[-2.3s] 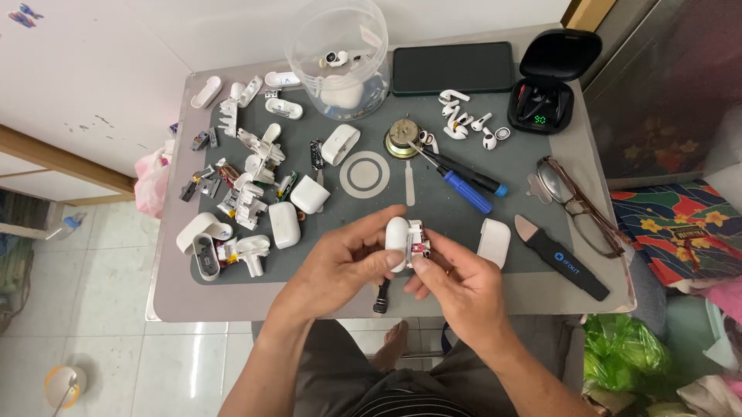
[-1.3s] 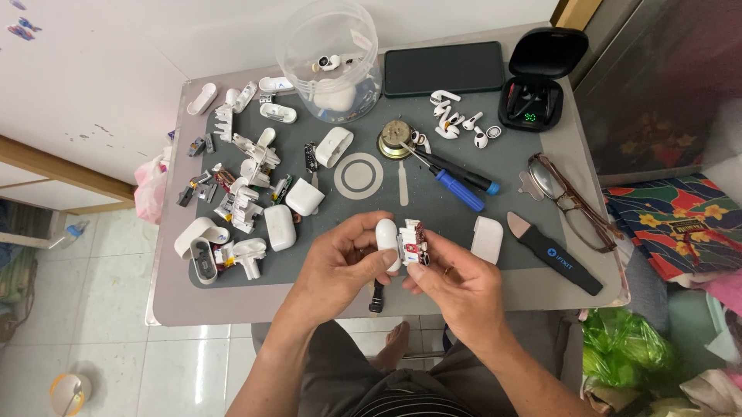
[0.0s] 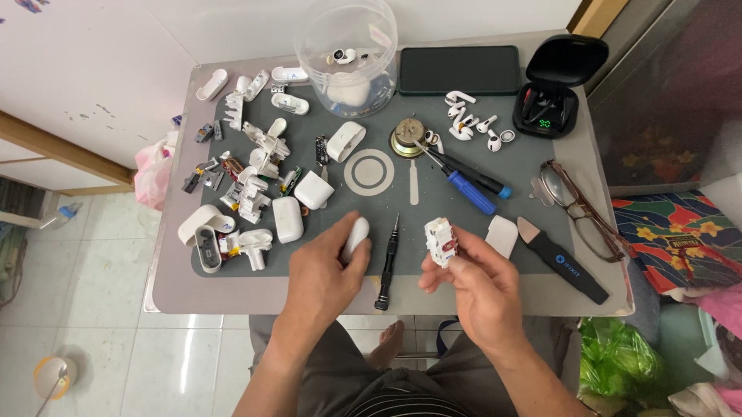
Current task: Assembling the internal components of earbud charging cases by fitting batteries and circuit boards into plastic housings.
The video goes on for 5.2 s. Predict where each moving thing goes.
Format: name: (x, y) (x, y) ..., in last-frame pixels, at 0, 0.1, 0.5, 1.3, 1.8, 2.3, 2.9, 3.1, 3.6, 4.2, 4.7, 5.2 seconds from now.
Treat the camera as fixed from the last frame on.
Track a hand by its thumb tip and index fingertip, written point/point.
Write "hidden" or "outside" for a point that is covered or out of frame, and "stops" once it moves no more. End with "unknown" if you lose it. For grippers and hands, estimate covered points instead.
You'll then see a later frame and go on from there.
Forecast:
red circuit board assembly on white frame: (441, 241) (436, 246) (415, 265) (320, 236) (310, 252) (312, 246) (322, 237) (337, 242) (363, 250) (376, 251) (378, 245) (379, 241)
white charging case outer shell: (501, 236) (501, 236) (501, 236) (500, 245) (504, 246) (432, 252) (442, 248) (441, 249) (440, 250) (440, 253) (432, 255) (433, 255)
left hand: (362, 244)/(358, 216) (361, 243)/(356, 221) (362, 258)/(356, 235) (306, 239)/(306, 212) (297, 250)/(301, 236) (305, 259)/(296, 246) (312, 249)/(312, 227) (332, 262)/(322, 226) (362, 268)/(360, 240) (375, 271)/(367, 240) (374, 265)/(369, 235) (371, 260)/(366, 230)
right hand: (454, 261)/(442, 228) (451, 266)/(439, 232) (424, 285)/(418, 249) (474, 257)/(492, 237) (506, 257)/(510, 235) (432, 258)/(431, 237) (445, 259)/(441, 247) (446, 259)/(440, 248) (445, 260)/(440, 246) (443, 261)/(438, 247) (432, 264)/(429, 244) (432, 263)/(431, 242)

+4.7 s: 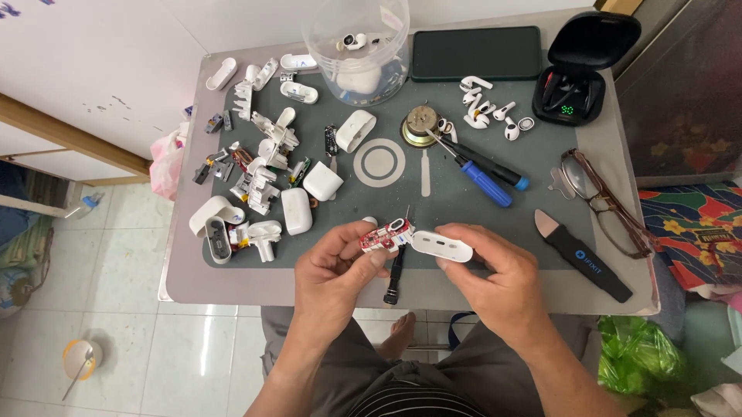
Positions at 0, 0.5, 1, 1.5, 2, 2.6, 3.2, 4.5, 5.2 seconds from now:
red circuit board assembly on white frame: (386, 235) (386, 231) (399, 248) (445, 258) (447, 260) (441, 268) (445, 267) (459, 263) (441, 236)
white charging case outer shell: (442, 246) (442, 246) (444, 246) (450, 247) (450, 250) (436, 252) (441, 251) (451, 242) (471, 237)
left hand: (381, 255)/(376, 225) (378, 250)/(373, 220) (399, 271)/(387, 226) (433, 265)/(443, 249) (433, 269)/(446, 255) (421, 280)/(434, 258) (425, 275)/(435, 257) (435, 273)/(450, 256) (440, 253)/(436, 227)
right hand: (442, 256)/(439, 235) (442, 254)/(440, 233) (441, 256)/(442, 233) (442, 263)/(440, 229) (442, 264)/(445, 229) (436, 268)/(439, 240) (462, 280)/(443, 241) (476, 243)/(461, 232) (483, 245)/(460, 221)

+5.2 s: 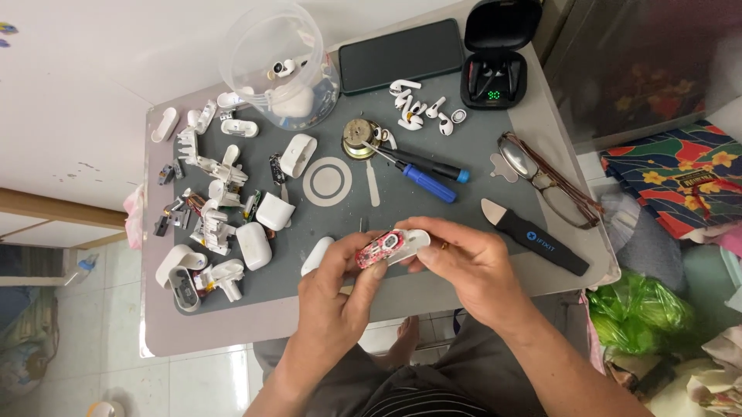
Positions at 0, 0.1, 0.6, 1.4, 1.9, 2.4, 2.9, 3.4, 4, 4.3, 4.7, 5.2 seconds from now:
red circuit board assembly on white frame: (380, 248) (374, 250) (367, 261) (374, 260) (384, 251) (388, 241) (391, 242) (385, 239) (355, 238) (352, 250) (382, 249) (388, 253)
white charging case outer shell: (409, 243) (407, 246) (402, 245) (405, 248) (406, 247) (402, 252) (402, 257) (398, 259) (398, 253) (399, 256) (397, 263) (397, 263)
left hand: (382, 266)/(375, 240) (376, 269)/(370, 247) (365, 272)/(358, 253) (369, 275)/(368, 250) (378, 259)/(383, 247) (379, 250)/(383, 236) (375, 248)/(385, 241) (366, 246)/(373, 238) (352, 254)/(337, 232) (349, 255)/(350, 230) (382, 257)/(379, 229) (388, 252)/(394, 237)
right hand: (420, 249)/(398, 229) (420, 255)/(400, 226) (424, 262)/(410, 231) (426, 262)/(409, 233) (423, 245)/(407, 226) (418, 254)/(406, 223) (420, 256)/(407, 227) (421, 257)/(408, 227) (422, 257)/(412, 226) (422, 260)/(412, 230) (416, 263)/(405, 233) (414, 264)/(405, 231)

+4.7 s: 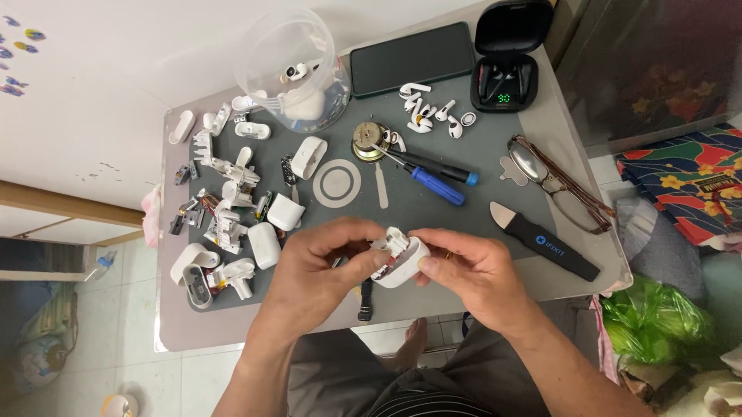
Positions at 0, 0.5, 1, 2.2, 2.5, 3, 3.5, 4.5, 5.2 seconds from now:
red circuit board assembly on white frame: (388, 250) (394, 254) (405, 244) (402, 266) (401, 272) hidden hidden hidden hidden
white charging case outer shell: (403, 264) (403, 264) (406, 260) (396, 285) (401, 271) (416, 253) (422, 251) (449, 235) (424, 222)
left hand: (388, 258)/(386, 230) (393, 253)/(400, 238) (397, 257)/(400, 247) (391, 306)/(392, 269) (384, 286)/(397, 273) (400, 271)/(398, 237) (408, 264)/(410, 240) (393, 265)/(401, 245) (305, 281)/(293, 264)
right hand: (422, 265)/(411, 235) (420, 266)/(412, 233) (423, 263)/(411, 234) (402, 300)/(404, 272) (417, 293)/(405, 252) (419, 272)/(410, 235) (427, 263)/(416, 240) (446, 244)/(442, 222) (429, 253)/(437, 234)

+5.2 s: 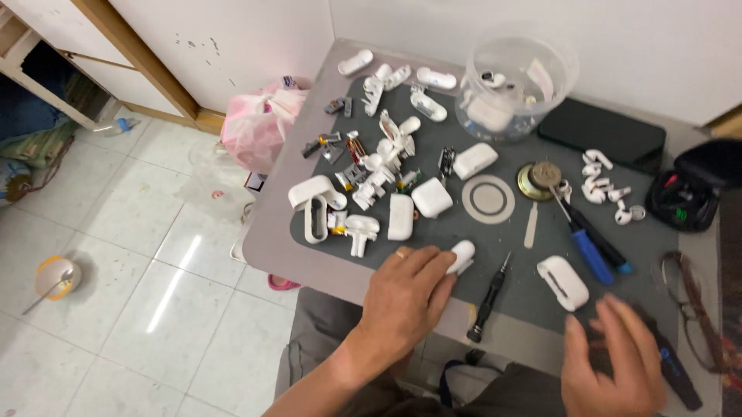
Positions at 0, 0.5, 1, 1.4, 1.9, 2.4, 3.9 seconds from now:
white case lid with metal hinge: (460, 257) (448, 283) (542, 307) (529, 302) (518, 304) (521, 298) (547, 282)
white oval lid insert with magnets: (397, 78) (397, 78) (397, 78) (397, 78) (397, 78) (399, 95) (513, 265)
white plastic inner frame: (372, 95) (372, 95) (372, 95) (372, 95) (373, 101) hidden (374, 117)
left hand: (454, 276)/(454, 255) (446, 287)/(448, 270) (462, 285)/(463, 275) (372, 105)/(372, 109) (365, 108)/(374, 94) (374, 92)/(379, 101) (496, 267)/(503, 280)
right hand: (578, 313)/(602, 302) (464, 282)/(453, 269) (530, 307)/(545, 285) (521, 304)/(532, 278) (515, 301)/(524, 279) (519, 297)/(532, 275) (588, 301)/(568, 262)

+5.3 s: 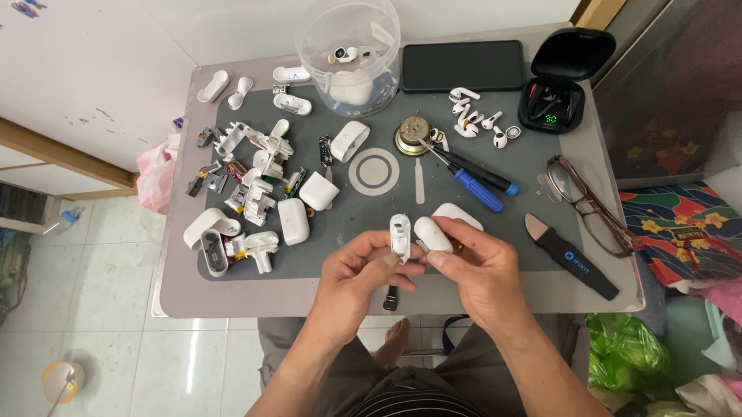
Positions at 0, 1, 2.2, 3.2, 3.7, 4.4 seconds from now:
white case lid with metal hinge: (432, 236) (426, 231) (405, 236) (401, 239) stops
white oval lid insert with magnets: (400, 237) (374, 243) (373, 252) (375, 254) stops
left hand: (395, 255)/(411, 242) (374, 256)/(389, 251) (389, 266)/(403, 243) (385, 252)/(389, 245) (389, 254)/(391, 251) (384, 263)/(391, 256)
right hand: (435, 256)/(435, 220) (418, 253)/(416, 231) (401, 262)/(402, 235) (399, 265)/(400, 236) (403, 268)/(400, 245) (402, 266)/(402, 227)

